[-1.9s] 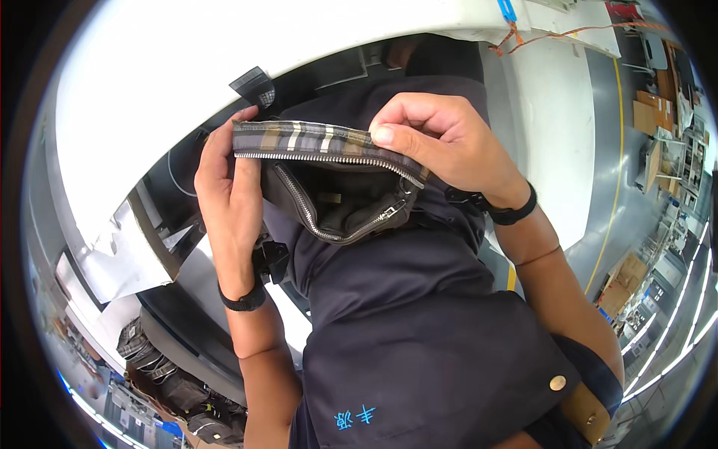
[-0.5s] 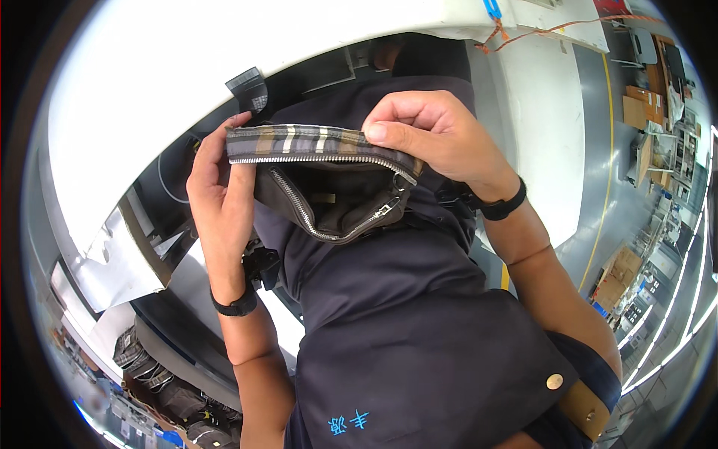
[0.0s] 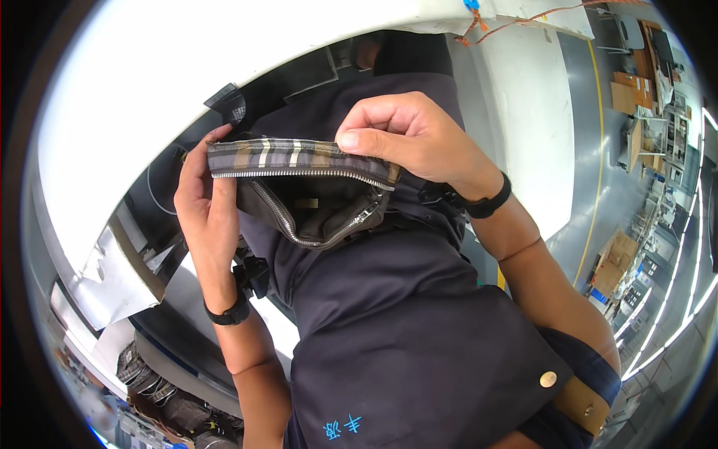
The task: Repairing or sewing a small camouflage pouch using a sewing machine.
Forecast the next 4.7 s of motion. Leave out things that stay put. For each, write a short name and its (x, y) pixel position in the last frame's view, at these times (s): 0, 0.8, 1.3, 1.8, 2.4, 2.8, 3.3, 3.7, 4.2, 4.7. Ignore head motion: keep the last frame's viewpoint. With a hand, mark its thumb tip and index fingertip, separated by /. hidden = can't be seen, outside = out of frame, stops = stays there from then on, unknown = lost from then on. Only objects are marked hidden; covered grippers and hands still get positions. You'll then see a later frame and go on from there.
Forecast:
small plaid zippered pouch: (303, 187) (174, 115) (213, 61) (221, 56) (222, 64) (224, 61) (229, 59) (230, 64) (229, 72) (234, 69)
left hand: (228, 162)/(226, 132) (115, 222)/(59, 246) (193, 163)/(183, 154) (204, 159)/(202, 150) (206, 161)/(201, 161) (203, 162)/(196, 167) (205, 165)/(200, 170) (198, 180)/(172, 185) (194, 177)/(128, 183) (204, 171)/(161, 150)
right hand: (346, 141)/(341, 153) (315, 118)/(301, 110) (315, 79)/(302, 60) (285, 81)/(274, 131) (286, 95)/(278, 137) (288, 102)/(278, 134) (288, 105)/(276, 135) (303, 94)/(292, 122) (309, 94)/(293, 116) (305, 107)/(289, 128)

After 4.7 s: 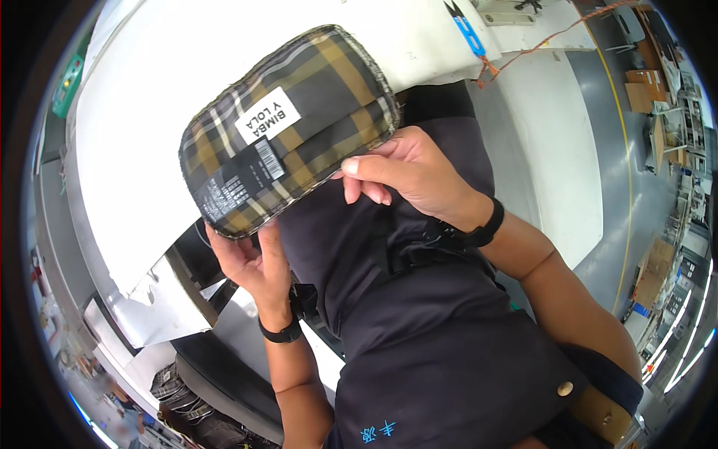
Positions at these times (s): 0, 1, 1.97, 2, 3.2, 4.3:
small plaid zippered pouch: (287, 130) (291, 134) (244, 117) (247, 119) (321, 159) (324, 161)
left hand: (264, 216)/(223, 196) (267, 215)/(230, 198) (263, 207)/(267, 178) (272, 203)/(279, 171) (293, 237)/(301, 207) (310, 230)/(309, 214)
right hand: (352, 165)/(340, 182) (355, 170)/(342, 183) (323, 104)/(308, 104) (323, 108)/(309, 97) (369, 96)/(355, 55) (396, 137)/(371, 140)

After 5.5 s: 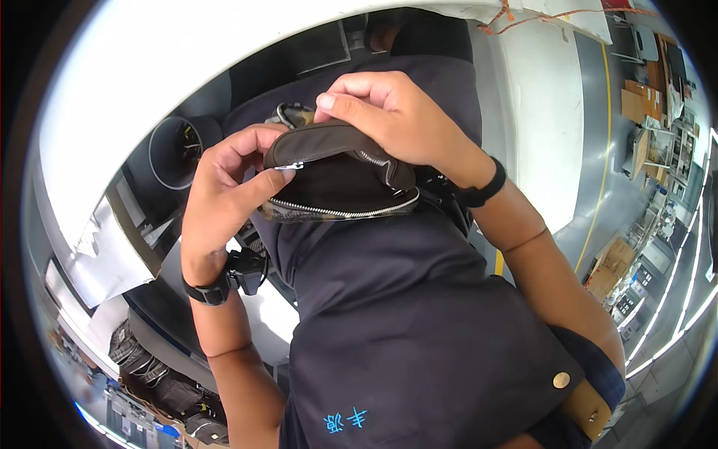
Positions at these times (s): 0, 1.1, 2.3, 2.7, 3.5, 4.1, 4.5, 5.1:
small plaid zippered pouch: (340, 171) (322, 126) (321, 112) (316, 107) (306, 115) (313, 138) (324, 147) (328, 152)
left hand: (287, 171)/(290, 146) (301, 153)/(257, 109) (287, 139)/(237, 104) (321, 137)/(294, 110) (229, 154)/(228, 141) (246, 122)/(228, 100) (248, 117)/(276, 115) (258, 118)/(286, 112)
right hand: (324, 106)/(320, 122) (343, 76)/(333, 94) (349, 109)/(350, 97) (356, 70)/(356, 67) (373, 143)/(368, 126) (314, 114)/(306, 92) (325, 107)/(336, 115) (330, 119)/(327, 114)

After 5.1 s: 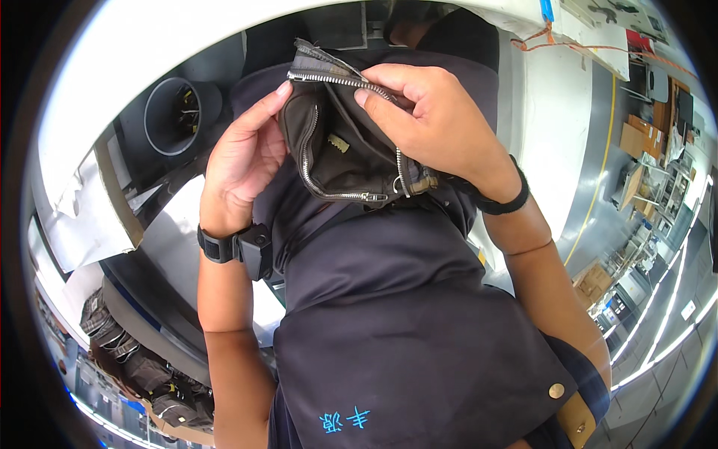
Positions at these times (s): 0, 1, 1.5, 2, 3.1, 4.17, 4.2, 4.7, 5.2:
small plaid zippered pouch: (350, 135) (366, 146) (375, 176) (372, 153) (375, 158) (376, 152) (376, 153) (363, 145) (364, 146)
left hand: (278, 86)/(309, 85) (297, 80)/(301, 43) (317, 166)/(318, 159) (337, 119)/(333, 130) (332, 111)/(340, 125) (348, 179)/(353, 140) (349, 180)/(354, 135) (313, 115)/(335, 103) (320, 104)/(345, 99)
right hand: (362, 99)/(357, 94) (347, 107)/(334, 94) (359, 119)/(350, 115) (366, 91)/(359, 94) (363, 87)/(367, 104) (357, 52)/(362, 77) (355, 54)/(361, 79) (355, 60)/(361, 84) (349, 65)/(355, 87)

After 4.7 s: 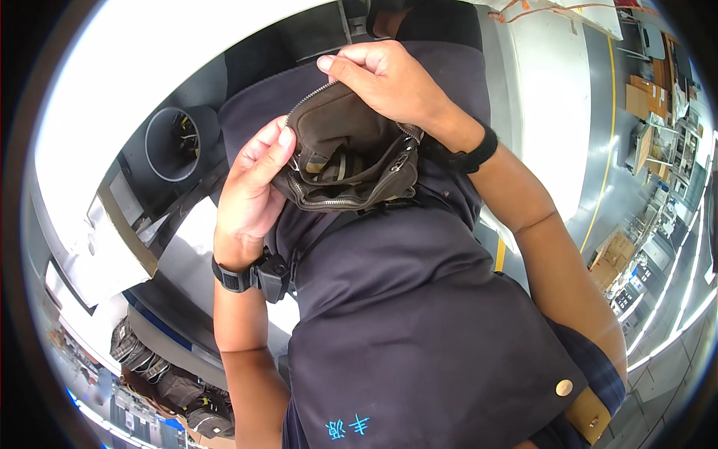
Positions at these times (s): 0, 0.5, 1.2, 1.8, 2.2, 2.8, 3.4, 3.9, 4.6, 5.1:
small plaid zippered pouch: (346, 150) (349, 150) (353, 159) (356, 161) (354, 163) (356, 161) (228, 65) hidden hidden outside
left hand: (288, 132)/(310, 114) (293, 119)/(319, 108) (295, 143)/(318, 130) (306, 133)/(336, 131) (306, 127)/(341, 129) (303, 128)/(339, 131) (84, 122)/(182, 5) unknown
right hand: (324, 67)/(336, 89) (321, 72)/(333, 92) (326, 83)/(346, 103) (326, 85)/(352, 104) (320, 88)/(341, 107) (323, 86)/(340, 106) unknown

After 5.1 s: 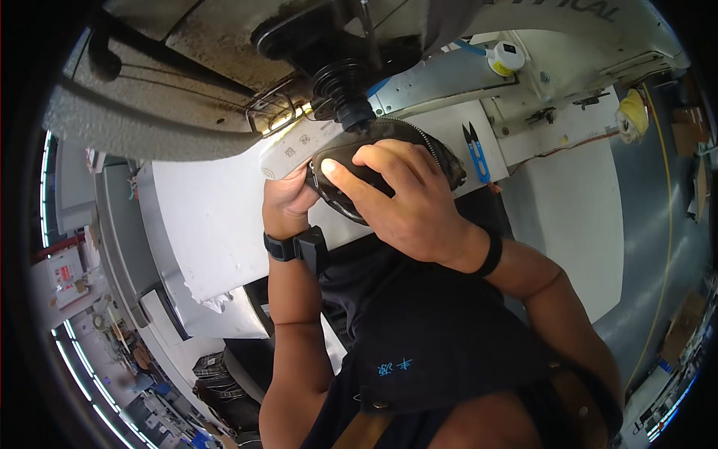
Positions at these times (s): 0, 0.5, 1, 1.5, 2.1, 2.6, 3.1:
right hand: (365, 188)/(335, 166) (348, 192)/(329, 164) (357, 189)/(331, 166) (359, 187)/(338, 166) (357, 190)/(332, 160) (362, 186)/(333, 160) (355, 189)/(338, 160)

